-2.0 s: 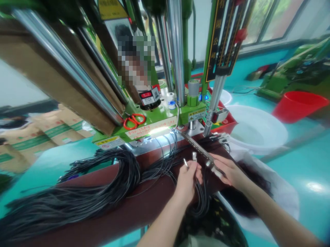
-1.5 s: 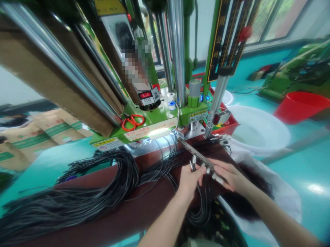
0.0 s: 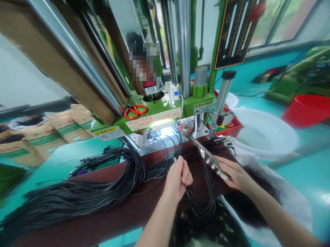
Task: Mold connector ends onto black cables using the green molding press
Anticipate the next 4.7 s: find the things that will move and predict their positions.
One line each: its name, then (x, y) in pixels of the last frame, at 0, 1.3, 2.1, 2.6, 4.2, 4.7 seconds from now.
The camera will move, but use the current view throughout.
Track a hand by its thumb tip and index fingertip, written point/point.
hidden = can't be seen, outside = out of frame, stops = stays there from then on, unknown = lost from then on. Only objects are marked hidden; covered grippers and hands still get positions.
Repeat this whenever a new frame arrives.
long metal fixture bar: (207, 154) (206, 156) (205, 158) (205, 157) (203, 161) (203, 162)
left hand: (180, 155)/(187, 166) (199, 155)/(200, 165) (196, 156)/(201, 163) (201, 162)/(201, 161) (193, 154)/(191, 162) (190, 154)/(188, 167)
right hand: (217, 163)/(211, 157) (217, 166)/(210, 158) (218, 167)/(209, 159) (217, 166)/(209, 159) (217, 170)/(208, 161) (217, 169)/(207, 162)

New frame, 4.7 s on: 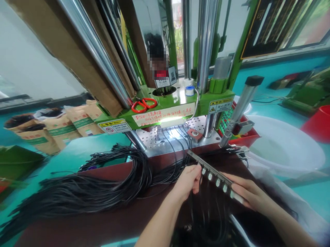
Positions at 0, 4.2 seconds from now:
long metal fixture bar: (214, 173) (210, 167)
bunch of black cables with connectors: (212, 216) (187, 177)
bunch of black cables with connectors: (178, 145) (189, 147)
left hand: (201, 164)/(198, 177) (179, 134)/(190, 134)
right hand: (230, 184)/(218, 173) (188, 115)/(186, 117)

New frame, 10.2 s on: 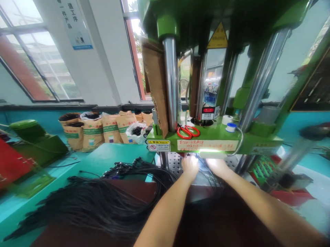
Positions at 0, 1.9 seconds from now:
right hand: (208, 154)/(203, 155) (203, 160)/(202, 159)

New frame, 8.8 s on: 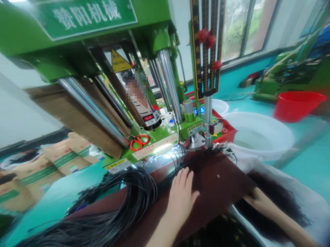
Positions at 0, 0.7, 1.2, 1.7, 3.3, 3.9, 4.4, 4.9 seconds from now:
bunch of black cables with connectors: hidden (212, 155) (211, 172) (209, 206) (189, 231) (213, 206) (210, 207) (197, 197)
left hand: (194, 192)/(193, 175) (191, 161)/(194, 160) (202, 185)/(203, 184) (205, 217)/(213, 220) (178, 221)/(187, 233) (221, 197)/(225, 206) (213, 183)/(222, 195) (195, 168)/(199, 176)
right hand: (242, 192)/(238, 186) (255, 192)/(247, 174) (235, 180)/(224, 164) (196, 206)/(188, 214) (201, 179)/(206, 189) (205, 165)/(199, 159) (201, 176)/(188, 176) (196, 150)/(191, 148)

